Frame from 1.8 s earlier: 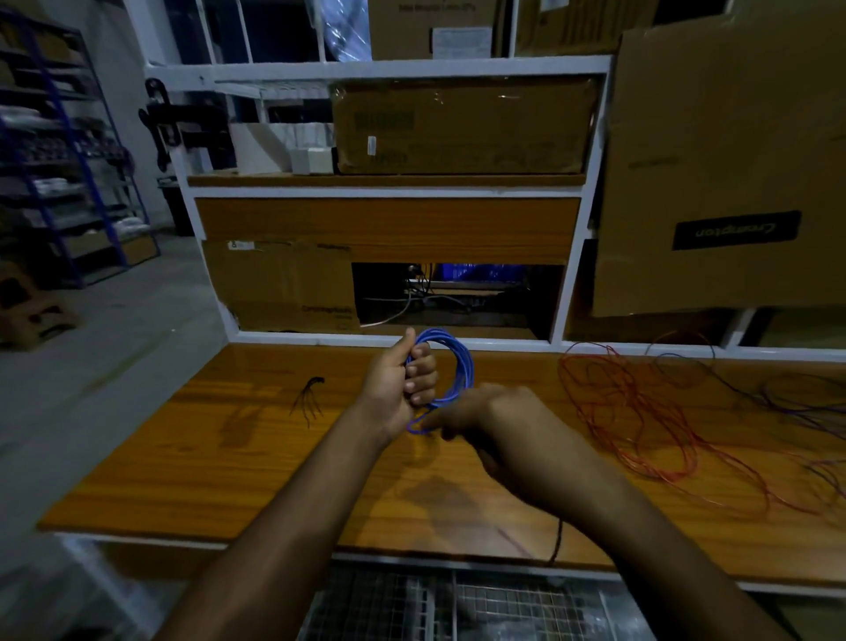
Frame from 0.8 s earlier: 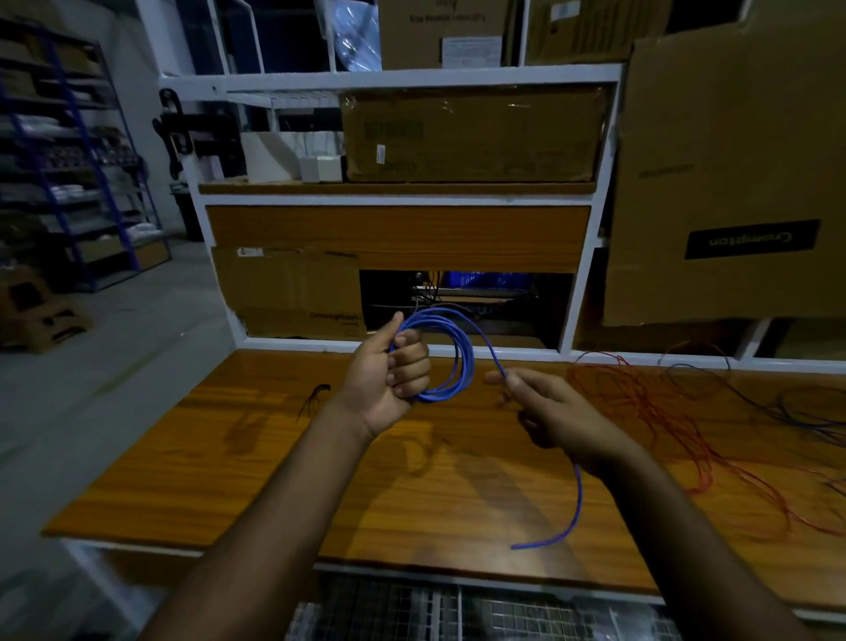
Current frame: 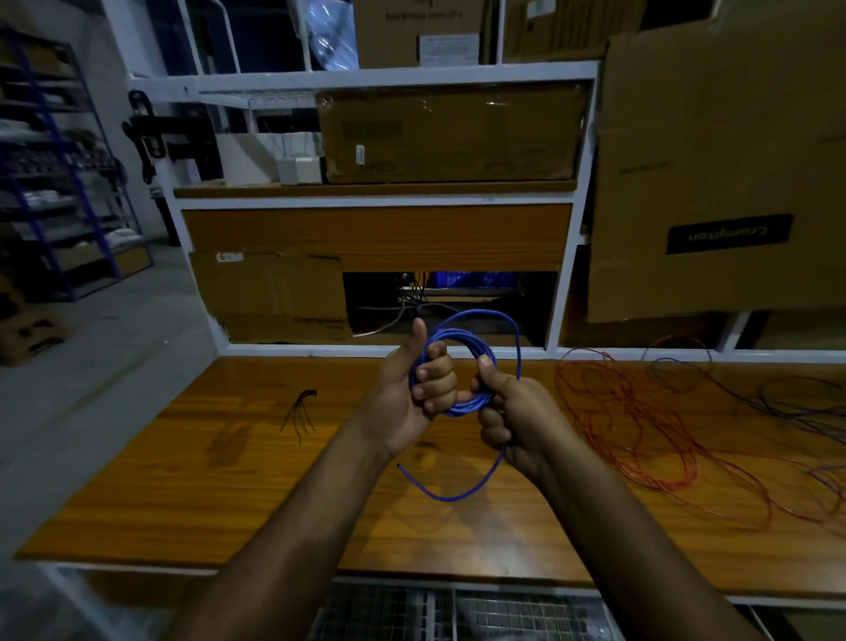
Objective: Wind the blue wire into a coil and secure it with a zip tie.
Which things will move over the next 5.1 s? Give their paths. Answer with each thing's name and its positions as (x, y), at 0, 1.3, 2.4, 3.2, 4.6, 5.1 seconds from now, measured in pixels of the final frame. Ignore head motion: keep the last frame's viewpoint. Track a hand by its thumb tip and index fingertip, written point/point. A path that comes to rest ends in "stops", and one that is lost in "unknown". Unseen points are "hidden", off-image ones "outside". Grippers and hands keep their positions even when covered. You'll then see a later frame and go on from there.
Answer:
blue wire: (457, 370) (425, 361) (442, 360) (449, 358) (436, 357) (444, 356)
left hand: (422, 318)/(435, 357) (381, 320)/(390, 352) (387, 322)/(404, 354) (403, 338)/(417, 370) (384, 323)/(398, 350) (389, 323)/(409, 351)
right hand: (480, 359)/(472, 385) (467, 449)/(464, 450) (427, 446)/(412, 429) (408, 402)/(452, 429) (461, 415)/(455, 421) (455, 407)/(455, 397)

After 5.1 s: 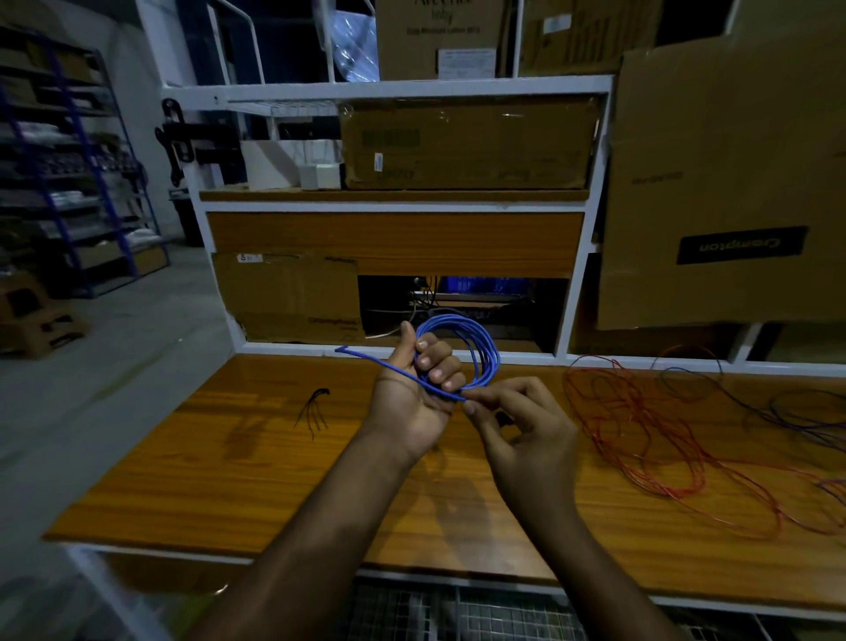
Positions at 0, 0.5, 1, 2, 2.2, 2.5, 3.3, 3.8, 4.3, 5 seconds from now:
blue wire: (459, 354) (452, 360) (451, 374) (480, 393) (492, 403) (512, 414) (449, 458) (296, 432) (288, 439) (288, 410)
left hand: (407, 322)/(425, 349) (402, 335)/(424, 361) (412, 337)/(422, 362) (438, 338)/(447, 377) (448, 350)/(466, 389) (464, 369)/(492, 410) (439, 380)/(448, 426) (294, 376)/(293, 412) (292, 396)/(291, 423) (277, 383)/(278, 400)
right hand: (468, 404)/(469, 393) (446, 407)/(457, 406) (454, 398)/(482, 383) (520, 362)/(487, 344) (523, 375)/(505, 353) (545, 390)/(523, 386) (449, 412)/(462, 415) (311, 404)/(309, 407) (303, 417)/(300, 420) (318, 387)/(323, 389)

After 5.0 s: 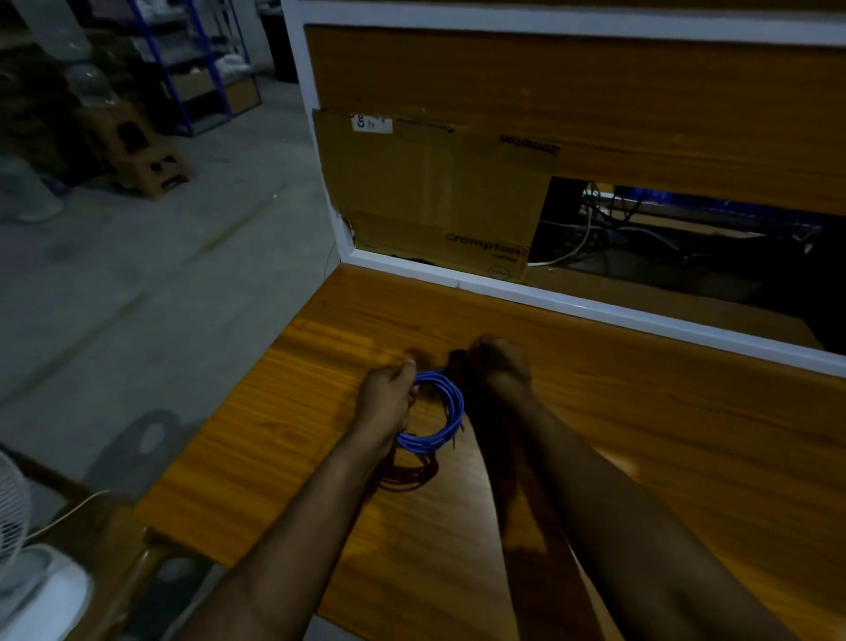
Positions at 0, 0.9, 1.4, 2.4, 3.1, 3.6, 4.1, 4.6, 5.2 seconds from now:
blue wire: (430, 411) (443, 461) (509, 564) (726, 639) (731, 637) outside outside outside outside
black zip tie: hidden (530, 373) (589, 464) (728, 600) (758, 625) (808, 600) (798, 592) (786, 588) (807, 593)
left hand: (412, 360)/(415, 393) (433, 386)/(433, 434) (519, 457)/(504, 522) (730, 534)/(738, 560) (713, 531)/(747, 573) (731, 561)/(764, 599) (762, 574)/(784, 612) (749, 573)/(783, 613) (777, 582)/(806, 616)
right hand: (462, 356)/(469, 359) (544, 377)/(542, 376) (625, 449)/(627, 436) (744, 527)/(726, 527) outside outside outside (832, 624)/(827, 593) outside/(842, 605)

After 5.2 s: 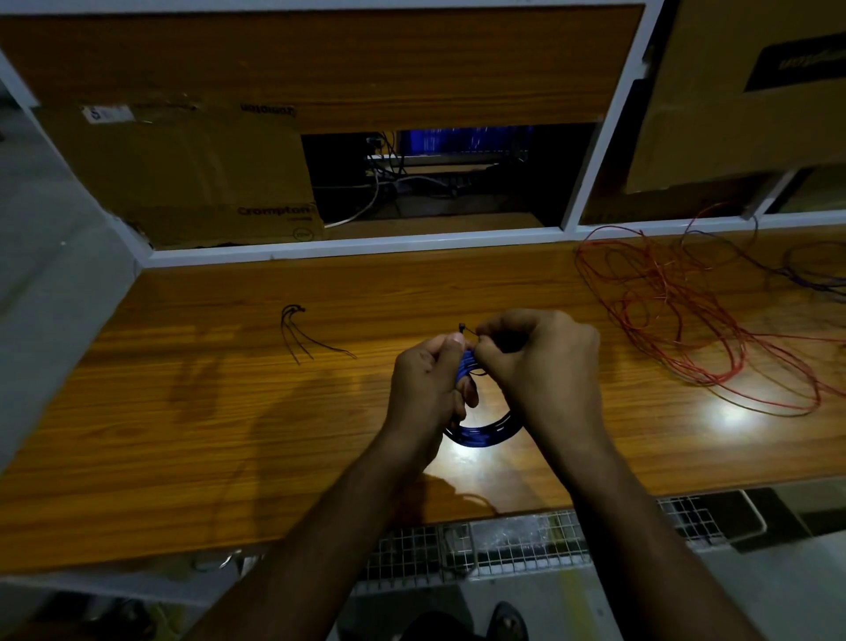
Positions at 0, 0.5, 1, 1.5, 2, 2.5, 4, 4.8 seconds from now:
blue wire: (481, 400) (473, 400) (469, 397) (468, 397) (461, 390) (458, 394) (472, 386) (469, 401)
black zip tie: (467, 332) (463, 334) (457, 330) (458, 332) (451, 321) (450, 326) (463, 325) (468, 335)
left hand: (457, 336)/(477, 349) (452, 338)/(472, 358) (448, 335)/(467, 355) (452, 337)/(473, 364) (443, 327)/(463, 349) (441, 330)/(464, 354) (449, 317)/(462, 316) (445, 341)/(461, 359)
right hand: (479, 334)/(478, 327) (474, 334)/(474, 329) (469, 332)/(468, 324) (465, 332)/(461, 321) (471, 322)/(466, 304) (465, 324)/(461, 307) (463, 295)/(463, 296) (474, 279)/(467, 287)

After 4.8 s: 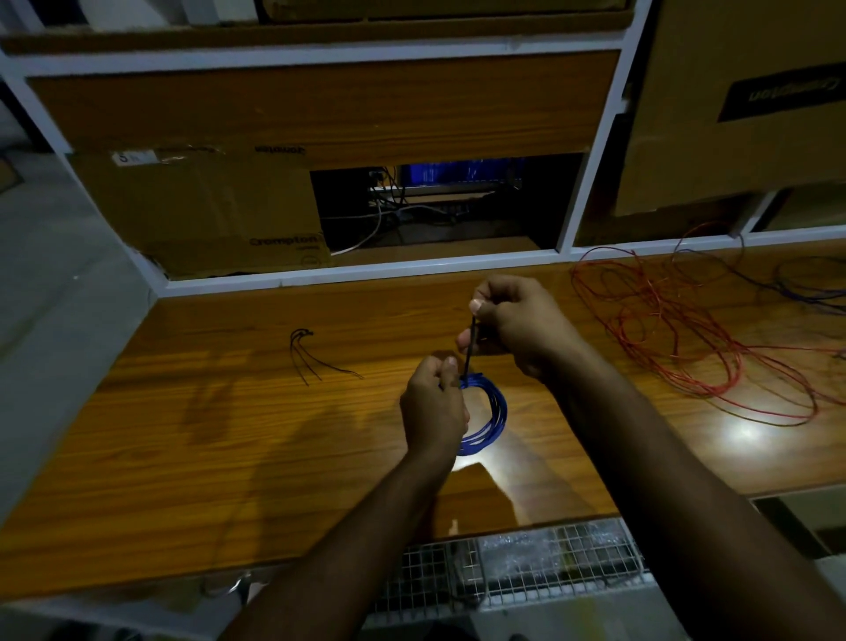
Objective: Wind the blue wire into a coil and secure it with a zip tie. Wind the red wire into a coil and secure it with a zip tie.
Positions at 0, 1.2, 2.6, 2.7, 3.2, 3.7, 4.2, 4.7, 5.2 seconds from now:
blue wire: (472, 414) (513, 352) (509, 349) (509, 342) (521, 326) stops
black zip tie: (469, 350) (521, 315) (503, 315) (511, 311) (508, 296) stops
red wire: (668, 330) (668, 330) (668, 330) (668, 330) (668, 330) (668, 330) (668, 330) (657, 370) (653, 357)
left hand: (448, 357)/(463, 374) (496, 348)/(494, 338) (497, 353)/(482, 338) (498, 347)/(488, 336) (503, 333)/(478, 319) (543, 376)/(529, 348) (557, 419)/(545, 393) (560, 491)/(548, 462) (615, 493)/(605, 473)
right hand: (473, 298)/(467, 305) (542, 324)/(535, 335) (528, 324)/(531, 343) (536, 340)/(530, 340) (550, 328)/(551, 315) (633, 367)/(655, 354) (664, 419)/(673, 400) (703, 477)/(701, 469) (736, 443)/(775, 420)

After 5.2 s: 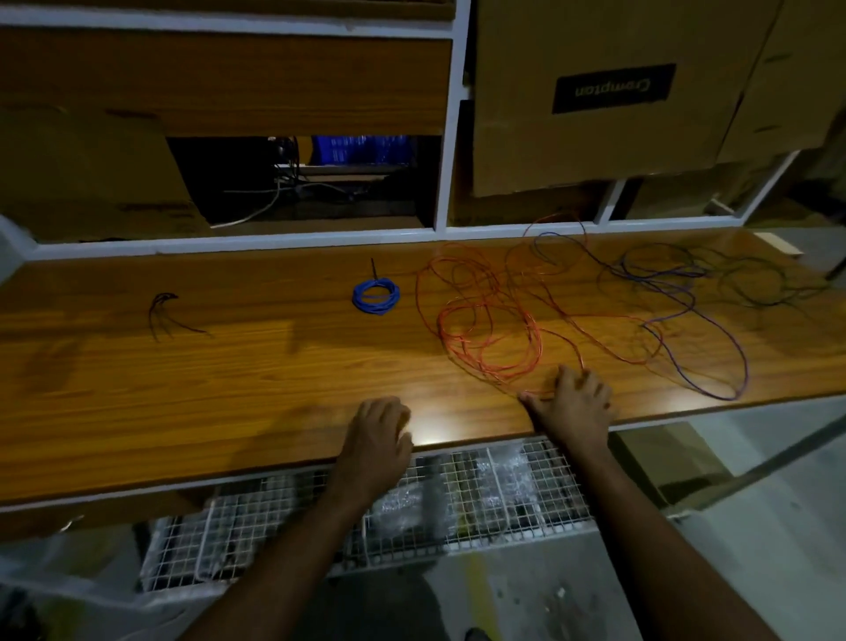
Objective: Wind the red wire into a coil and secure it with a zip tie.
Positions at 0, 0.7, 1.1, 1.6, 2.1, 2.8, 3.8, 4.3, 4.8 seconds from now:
red wire: (492, 324) (490, 309) (476, 307) (428, 330) (413, 324) (419, 326) (415, 300) (404, 289) (343, 232)
left hand: (406, 432)/(405, 416) (487, 383)/(484, 381) (446, 354)/(457, 364) (338, 330)/(339, 352) (259, 247)/(281, 262) (306, 201)/(338, 222) (261, 162)/(304, 175) (198, 142)/(216, 168) (255, 161)/(279, 186)
right hand: (525, 392)/(564, 374) (529, 339)/(528, 332) (487, 348)/(473, 326) (426, 328)/(431, 353) (398, 396)/(396, 399) (339, 154)/(343, 155) (391, 200)/(377, 219) (445, 314)/(444, 296) (343, 299)/(331, 321)

